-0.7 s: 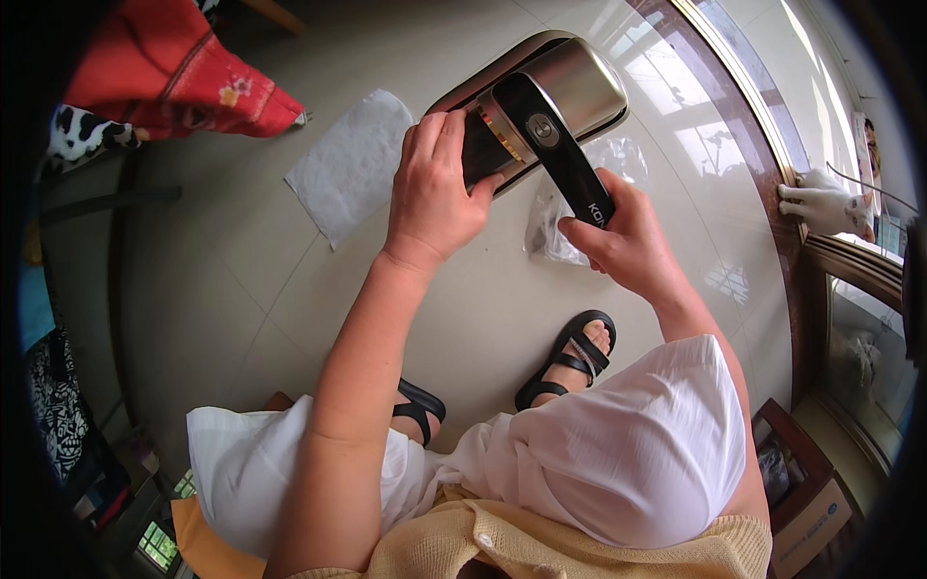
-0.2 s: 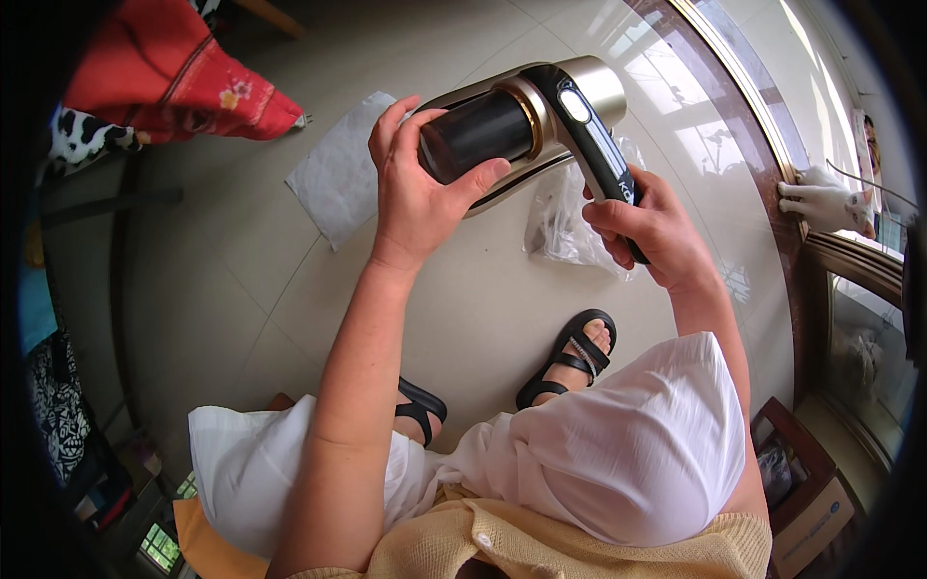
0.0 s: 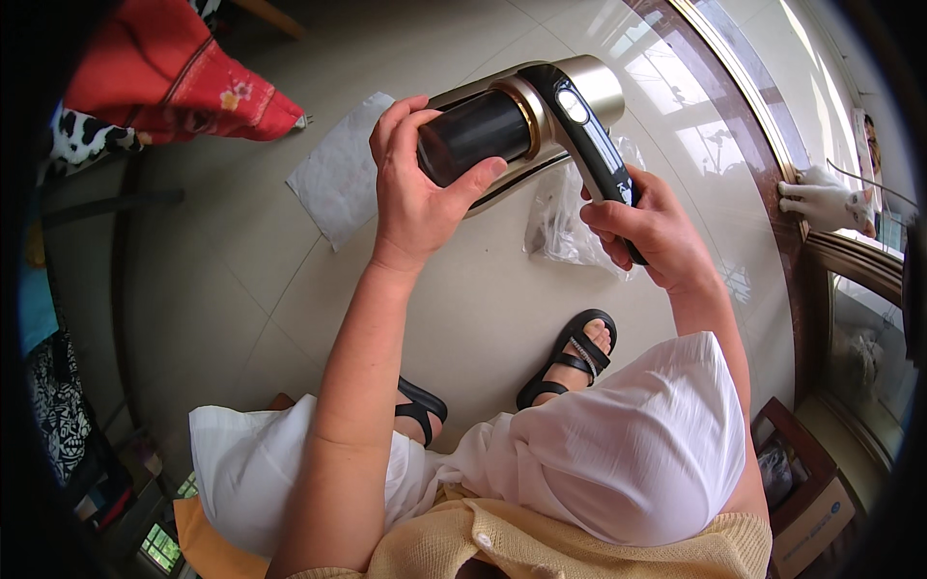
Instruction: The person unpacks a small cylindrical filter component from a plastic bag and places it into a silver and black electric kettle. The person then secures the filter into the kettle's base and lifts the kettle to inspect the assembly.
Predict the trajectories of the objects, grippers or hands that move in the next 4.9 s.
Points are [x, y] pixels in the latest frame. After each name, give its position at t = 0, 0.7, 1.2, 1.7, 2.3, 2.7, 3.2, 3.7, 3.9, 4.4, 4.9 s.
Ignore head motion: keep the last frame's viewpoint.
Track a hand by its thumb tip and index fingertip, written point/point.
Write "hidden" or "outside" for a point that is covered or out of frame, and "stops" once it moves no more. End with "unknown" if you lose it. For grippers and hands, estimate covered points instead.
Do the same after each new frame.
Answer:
silver and black handheld appliance: [533, 117] [538, 126] [540, 128] [534, 139] [510, 111] [430, 115] [443, 135] [421, 115] [405, 113] [388, 85] [236, 245]
clear plastic bag: [572, 216] [572, 216] [572, 216] [572, 216] [572, 216] [572, 216] [572, 216] [572, 216] [609, 209] [600, 219] [575, 214]
left hand: [501, 169]/[441, 115] [503, 168]/[468, 110] [501, 170]/[511, 118] [507, 182]/[492, 120] [555, 178]/[555, 173] [490, 165]/[477, 174] [505, 190]/[495, 194] [485, 167]/[475, 171] [473, 163]/[464, 169] [425, 142]/[414, 154] [257, 371]/[254, 383]
right hand: [588, 210]/[597, 207] [588, 217]/[598, 217] [586, 217]/[598, 216] [578, 227]/[587, 214] [518, 225]/[539, 187] [589, 188]/[603, 138] [596, 230]/[584, 198] [630, 266]/[599, 232] [613, 238]/[593, 206] [601, 211]/[621, 161] [584, 215]/[566, 207]

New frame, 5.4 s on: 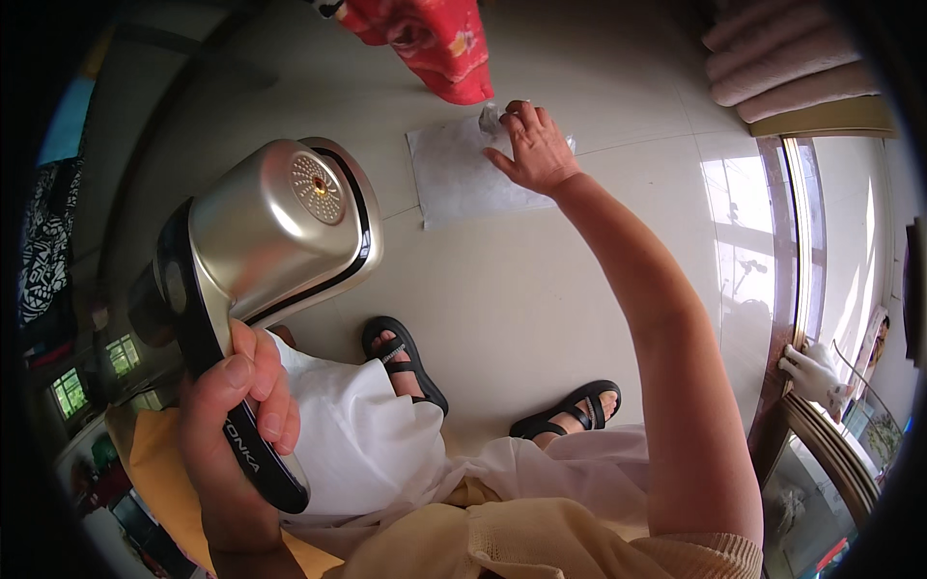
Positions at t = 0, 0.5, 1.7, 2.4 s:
silver and black handheld appliance: [243, 246] [261, 305] hidden hidden
clear plastic bag: [514, 130] [529, 167] hidden hidden
left hand: [231, 354]/[241, 371] [274, 408]/[288, 415] unknown
right hand: [495, 165]/[506, 132] [504, 177]/[494, 160] unknown

